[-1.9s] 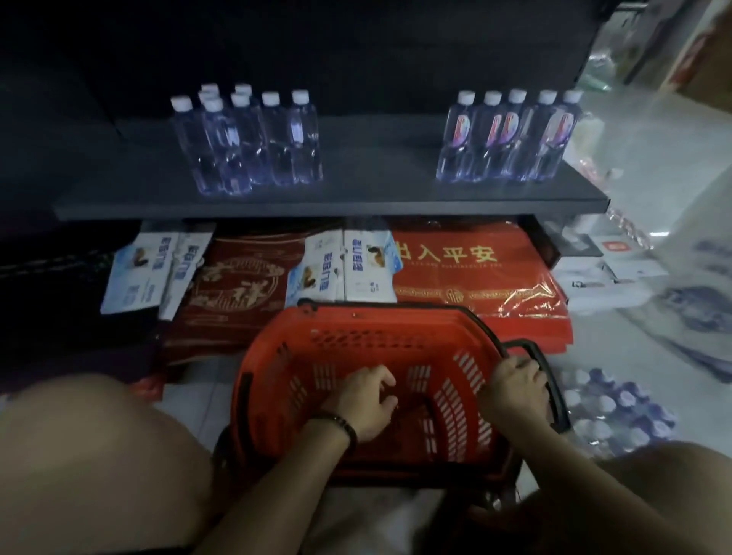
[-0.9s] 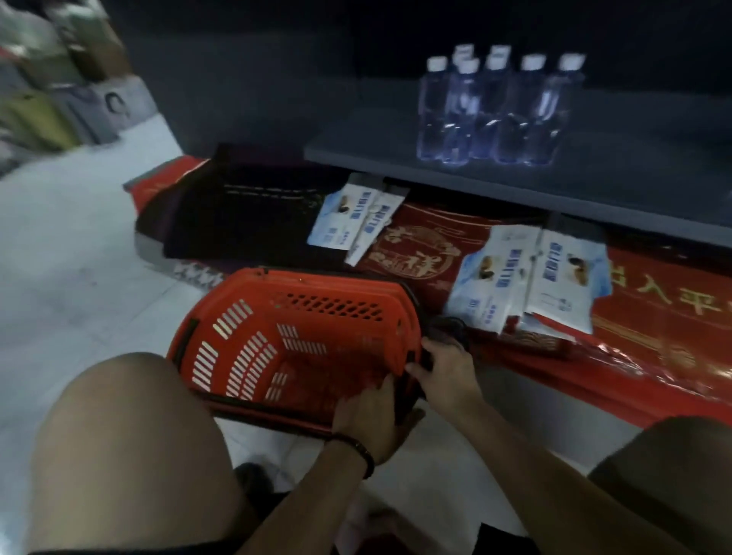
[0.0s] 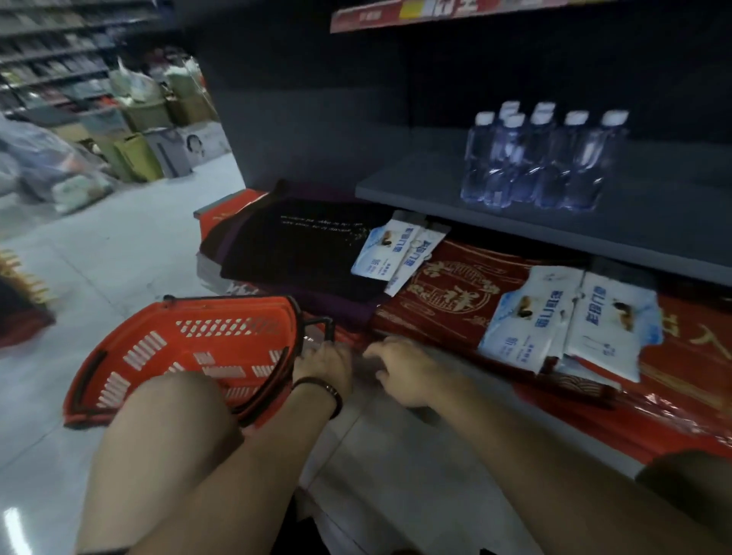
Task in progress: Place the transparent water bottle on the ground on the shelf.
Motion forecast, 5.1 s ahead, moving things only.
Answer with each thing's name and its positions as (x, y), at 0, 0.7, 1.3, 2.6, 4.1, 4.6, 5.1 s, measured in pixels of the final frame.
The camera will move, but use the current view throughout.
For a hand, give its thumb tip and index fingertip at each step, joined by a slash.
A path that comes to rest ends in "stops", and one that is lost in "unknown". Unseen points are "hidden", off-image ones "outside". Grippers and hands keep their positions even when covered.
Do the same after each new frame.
left hand: (342, 370)/(340, 355) outside outside outside outside outside outside
right hand: (377, 370)/(364, 350) outside outside outside outside outside outside

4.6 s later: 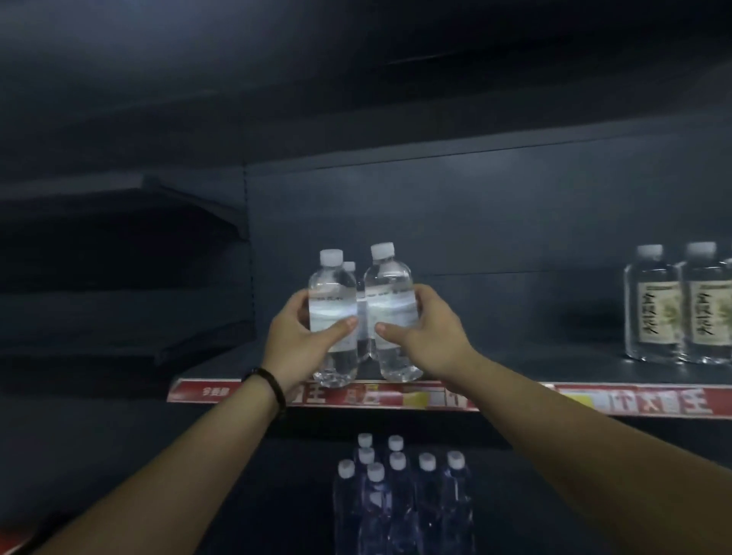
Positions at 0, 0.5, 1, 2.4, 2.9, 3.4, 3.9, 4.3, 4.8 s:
clear water bottle with white cap: (333, 319) (290, 320) (279, 319) hidden hidden hidden hidden hidden hidden
clear water bottle with white cap: (391, 312) (329, 319) (311, 318) hidden hidden hidden hidden hidden hidden
left hand: (357, 321)/(336, 292) (307, 317)/(291, 304) (289, 318)/(284, 309) unknown
right hand: (376, 326)/(396, 295) (311, 327)/(350, 300) (295, 335)/(328, 310) unknown

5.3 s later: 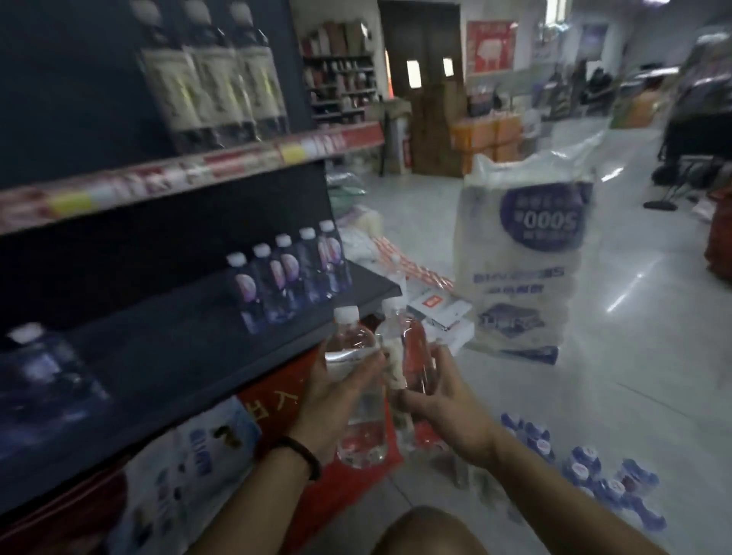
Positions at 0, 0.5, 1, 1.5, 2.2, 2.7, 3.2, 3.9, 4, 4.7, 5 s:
clear water bottle with white cap: (356, 387) outside outside outside outside stops
clear water bottle with white cap: (408, 373) outside outside outside outside stops
clear water bottle with white cap: (469, 447) (469, 447) (469, 447) (469, 447) (469, 447) (469, 447) (469, 447) (466, 446) (465, 450) (452, 462) (443, 452)
clear water bottle with white cap: (494, 465) (494, 465) (494, 465) (494, 465) (494, 465) (494, 465) (494, 465) (491, 459) (489, 468) (488, 485) (475, 461)
left hand: (385, 359)/(372, 337) outside outside outside outside (306, 330)/(287, 341) (524, 486)/(513, 479) (476, 468)/(464, 428) (472, 470)/(468, 435) (469, 486)/(456, 460) (463, 466)/(444, 448)
right hand: (395, 399)/(407, 360) outside outside outside outside (332, 292)/(336, 295) (634, 527)/(635, 517) (494, 476)/(502, 441) (486, 481)/(498, 452) (469, 487)/(490, 476) (466, 432)/(481, 452)

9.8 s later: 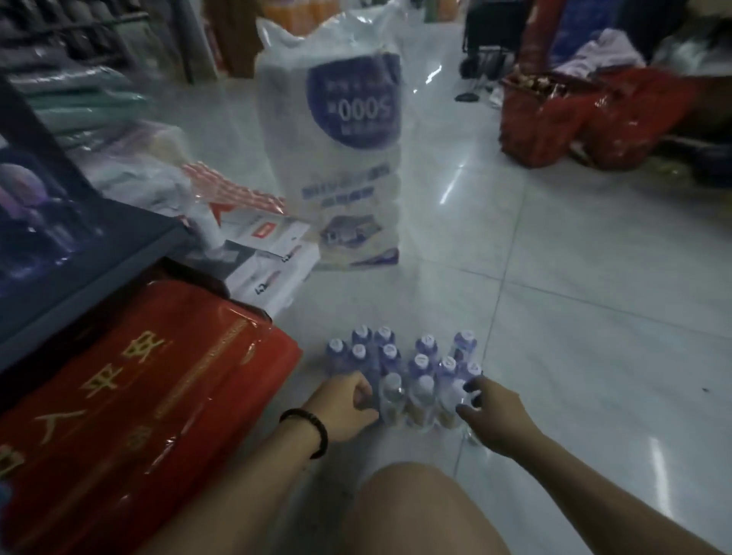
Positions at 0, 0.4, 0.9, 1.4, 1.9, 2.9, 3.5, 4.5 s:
clear water bottle with white cap: (392, 398) (394, 390) (386, 408) (389, 416) (386, 418) outside hidden hidden
clear water bottle with white cap: (421, 402) (416, 396) (413, 414) (427, 415) (422, 418) (87, 336) hidden hidden
left hand: (375, 414)/(367, 398) (395, 402)/(395, 367) (398, 405)/(380, 399) (409, 437)/(389, 400) (406, 437)/(385, 408) (27, 337)/outside unknown
right hand: (455, 412)/(464, 397) (431, 396)/(420, 368) (410, 401)/(426, 408) (418, 430)/(447, 411) (406, 432)/(433, 414) (80, 343)/(107, 281) unknown

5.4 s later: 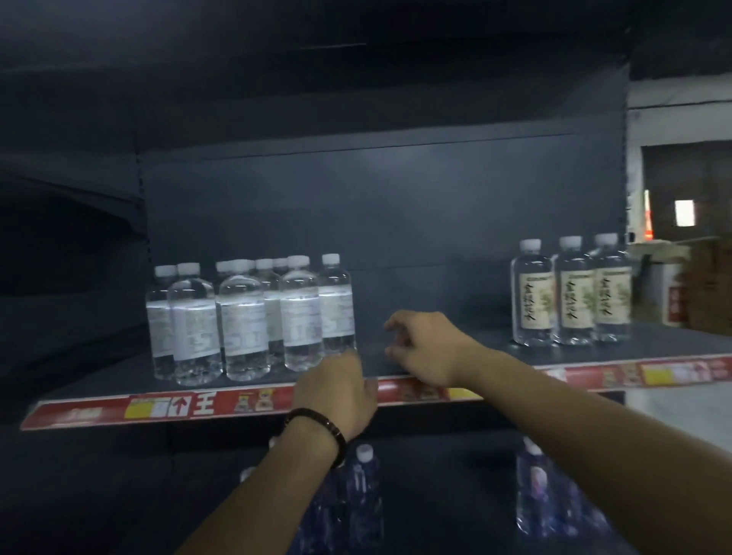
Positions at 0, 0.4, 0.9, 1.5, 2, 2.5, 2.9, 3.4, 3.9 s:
clear water bottle with white cap: hidden hidden hidden hidden hidden outside outside (475, 452) (344, 305)
clear water bottle with white cap: hidden hidden hidden hidden hidden hidden outside (546, 448) (387, 304)
left hand: (374, 370)/(359, 372) outside unknown
right hand: (388, 348)/(388, 329) outside unknown

